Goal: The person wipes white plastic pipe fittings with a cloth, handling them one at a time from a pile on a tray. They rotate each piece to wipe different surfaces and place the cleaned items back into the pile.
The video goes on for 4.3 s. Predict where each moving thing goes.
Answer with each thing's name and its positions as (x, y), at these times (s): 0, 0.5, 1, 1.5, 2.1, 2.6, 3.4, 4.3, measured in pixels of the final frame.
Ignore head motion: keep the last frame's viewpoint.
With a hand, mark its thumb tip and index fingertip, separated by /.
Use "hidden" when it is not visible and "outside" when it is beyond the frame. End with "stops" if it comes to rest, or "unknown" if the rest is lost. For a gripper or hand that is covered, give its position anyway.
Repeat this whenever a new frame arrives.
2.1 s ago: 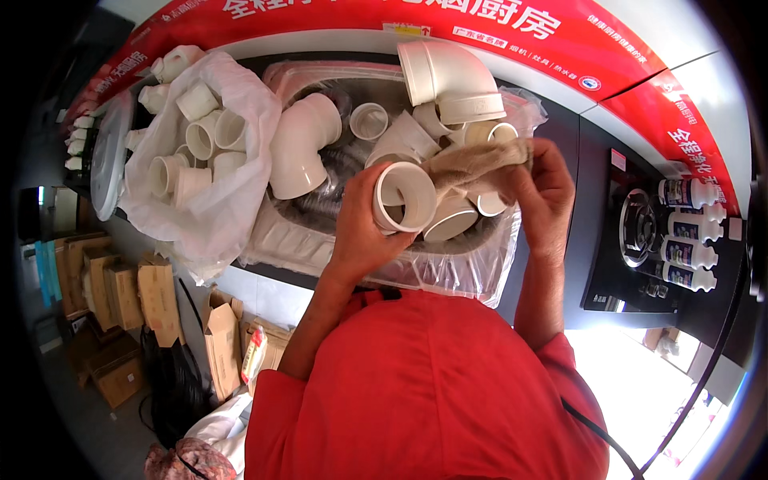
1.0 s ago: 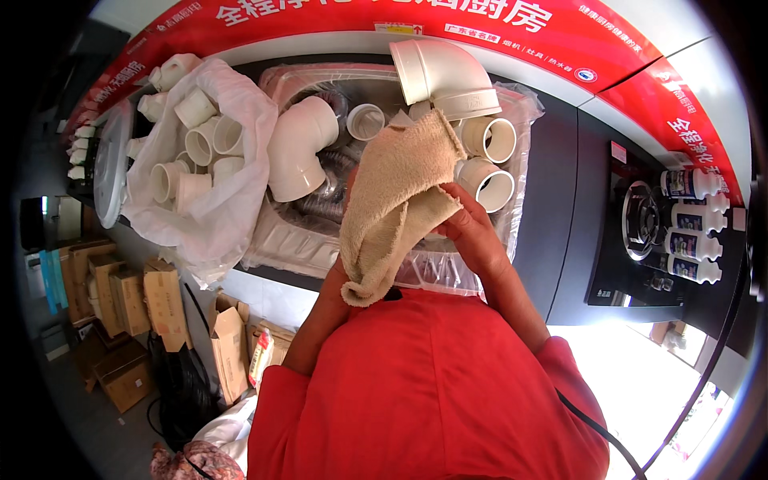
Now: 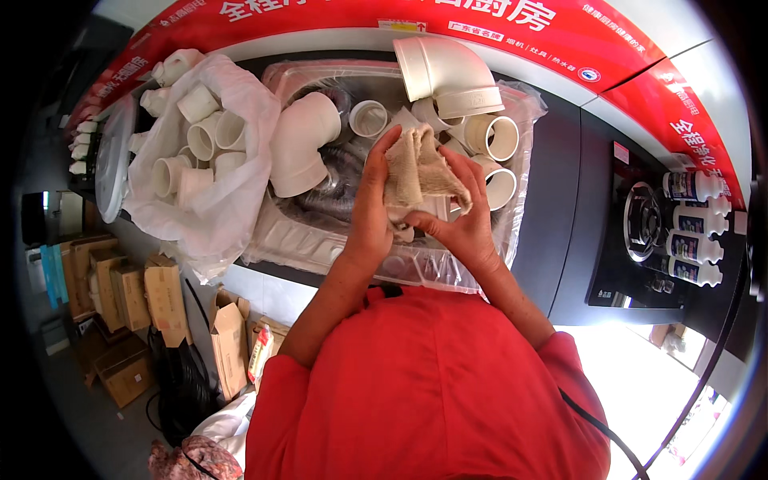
beige cloth: (418, 170) (398, 166) (382, 162) (372, 160) (378, 173) (382, 175) (427, 205) (413, 221)
short white pipe coupling: (430, 206) (422, 199) (413, 191) (459, 160) (474, 155) (475, 159) (432, 179) (412, 191)
left hand: (384, 156)/(399, 132) (374, 158)/(405, 139) (360, 164)/(384, 144) (355, 158)/(366, 136) (359, 164)/(371, 144) (361, 161)/(382, 148) (386, 180)/(387, 149) (373, 179)/(393, 146)
right hand: (411, 221)/(445, 152) (407, 228)/(436, 153) (413, 226)/(439, 155) (459, 188)/(491, 142) (476, 185)/(507, 140) (477, 189)/(508, 144) (444, 207)/(451, 167) (417, 236)/(444, 173)

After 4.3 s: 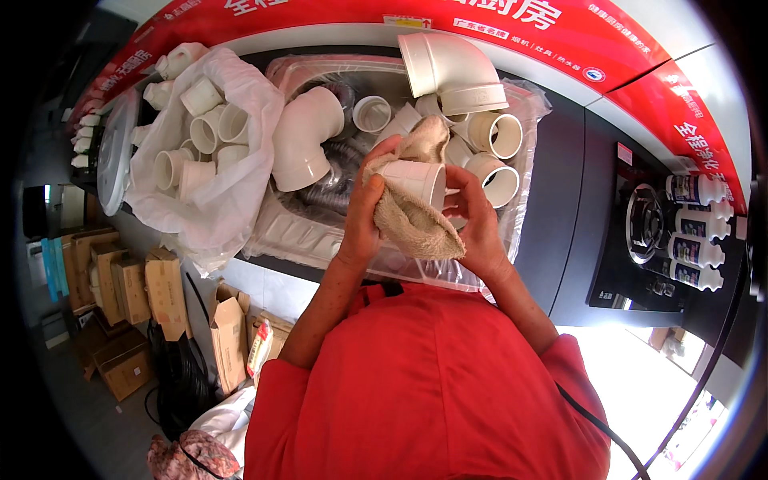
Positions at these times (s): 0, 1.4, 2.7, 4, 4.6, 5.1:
beige cloth: (414, 216) (392, 218) (394, 227) (385, 233) (357, 174) (401, 174)
short white pipe coupling: (414, 186) (404, 188) (406, 192) (430, 193) (446, 186) (453, 185)
left hand: (375, 174)/(395, 141) (365, 168)/(388, 145) (362, 171)/(389, 150) (382, 173)/(401, 165) (331, 148)/(324, 136) (405, 196)/(402, 155)
right hand: (418, 232)/(446, 169) (431, 215)/(440, 164) (421, 233)/(440, 167) (427, 240)/(461, 151) (459, 214)/(483, 147) (470, 202)/(465, 164)

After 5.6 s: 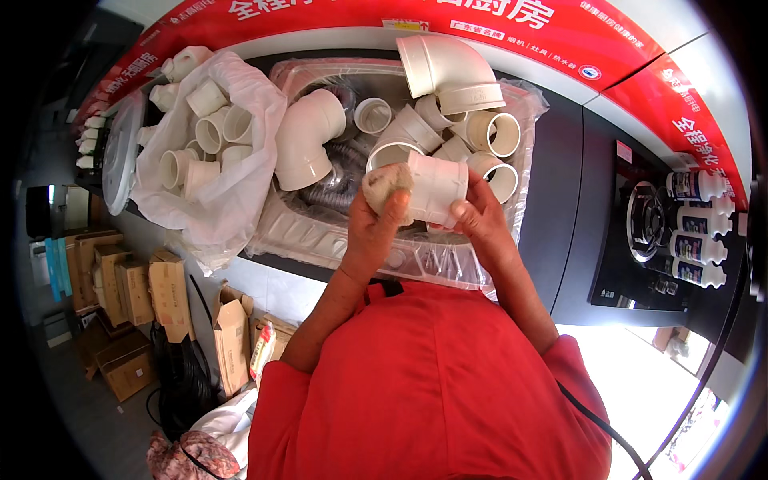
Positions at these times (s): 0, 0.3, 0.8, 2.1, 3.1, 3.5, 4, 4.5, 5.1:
short white pipe coupling: (436, 190) (427, 191) (425, 192) (419, 193) (425, 203) (423, 199) (421, 199) stops
left hand: (403, 196)/(399, 173) (385, 174)/(395, 156) (395, 184)/(392, 155) (382, 170)/(391, 153) (400, 184)/(399, 158) (391, 177)/(397, 159) (388, 174)/(396, 157) stops
right hand: (450, 205)/(454, 166) (427, 231)/(453, 157) (452, 201)/(440, 175) (426, 233)/(450, 164) (448, 204)/(439, 187) (435, 220)/(448, 175) (427, 235)/(450, 171) (425, 239)/(444, 171) (424, 232)/(448, 170)

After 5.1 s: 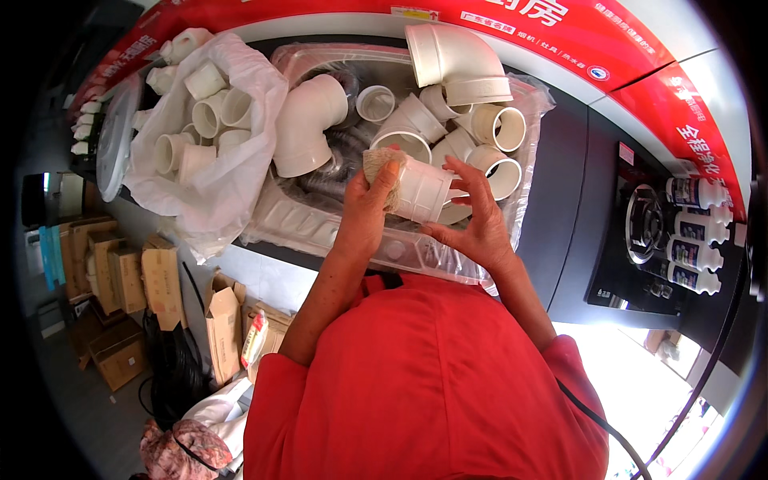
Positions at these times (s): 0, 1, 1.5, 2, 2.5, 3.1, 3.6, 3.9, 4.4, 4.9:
beige cloth: (380, 169) (390, 174) (394, 177) (394, 174) (349, 177) (385, 225) (415, 228) (406, 252) (414, 232) (418, 231)
short white pipe coupling: (421, 191) (431, 195) (432, 200) (435, 192) (472, 187) (468, 200) (414, 175) (416, 183) (187, 117) (180, 118)
left hand: (390, 163)/(397, 148) (404, 172)/(405, 150) (410, 181)/(404, 148) (410, 181)/(405, 147) (340, 169)/(334, 154) (386, 202)/(400, 192) (388, 179)/(403, 178) (384, 178)/(395, 173) (171, 118)/(179, 119) (170, 116)/(166, 119)
right hand: (427, 224)/(455, 162) (454, 205)/(448, 179) (470, 187)/(434, 188) (457, 196)/(451, 172) (517, 173)/(441, 175) (517, 180)/(436, 177) (450, 193)/(426, 187) (407, 240)/(399, 224) (424, 236)/(417, 227) (427, 234)/(424, 225)

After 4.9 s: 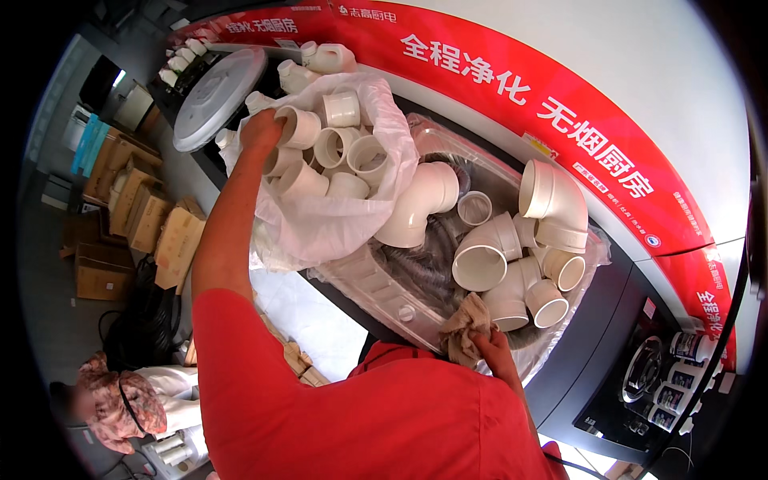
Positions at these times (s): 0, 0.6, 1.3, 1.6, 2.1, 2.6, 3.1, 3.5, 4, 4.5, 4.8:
beige cloth: (464, 328) (462, 328) (461, 329) (461, 328) (464, 327) (467, 326) (529, 290) (513, 297) (520, 282) (551, 284) (516, 298)
short white pipe coupling: (474, 209) (474, 209) (474, 209) (474, 209) (467, 206) (490, 200) (492, 252) (491, 277) (495, 298) (496, 293) (490, 301)
left hand: (283, 117)/(276, 116) (279, 106)/(274, 96) (458, 244)/(462, 230) (452, 234)/(460, 219) (452, 220)/(459, 215) (478, 221)/(478, 215) (474, 273)/(479, 261) (481, 307)/(484, 296) (460, 293)/(472, 290) (466, 291)/(476, 288) (478, 296)/(484, 296)
right hand: (472, 333)/(470, 324) (470, 333)/(467, 321) (466, 338)/(466, 320) (466, 338)/(467, 318) (467, 338)/(467, 318) (474, 333)/(470, 318) (524, 305)/(553, 272) (503, 313)/(518, 276) (523, 289)/(523, 277) (559, 298)/(563, 269) (512, 310)/(519, 285)

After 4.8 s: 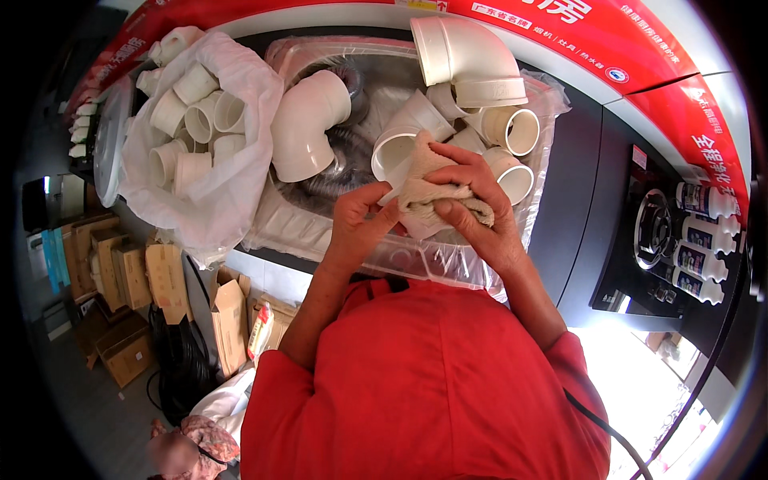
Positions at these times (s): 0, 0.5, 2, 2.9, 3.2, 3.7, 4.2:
beige cloth: (439, 190) (480, 163) (459, 202) (446, 184) (482, 182) (431, 181) (403, 228)
short white pipe coupling: (408, 204) (408, 192) (415, 204) (389, 192) (386, 193) (368, 182) (361, 193)
left hand: (398, 201)/(410, 198) (378, 194)/(395, 192) (392, 200)/(406, 202) (395, 207)/(389, 203) (381, 202)/(379, 202) (359, 206)/(354, 206) (357, 246)/(344, 233)
right hand: (441, 206)/(435, 172) (508, 166)/(499, 151) (464, 185)/(461, 167) (500, 173)/(487, 164) (545, 161)/(521, 150) (514, 173)/(511, 155) (431, 202)/(421, 184)

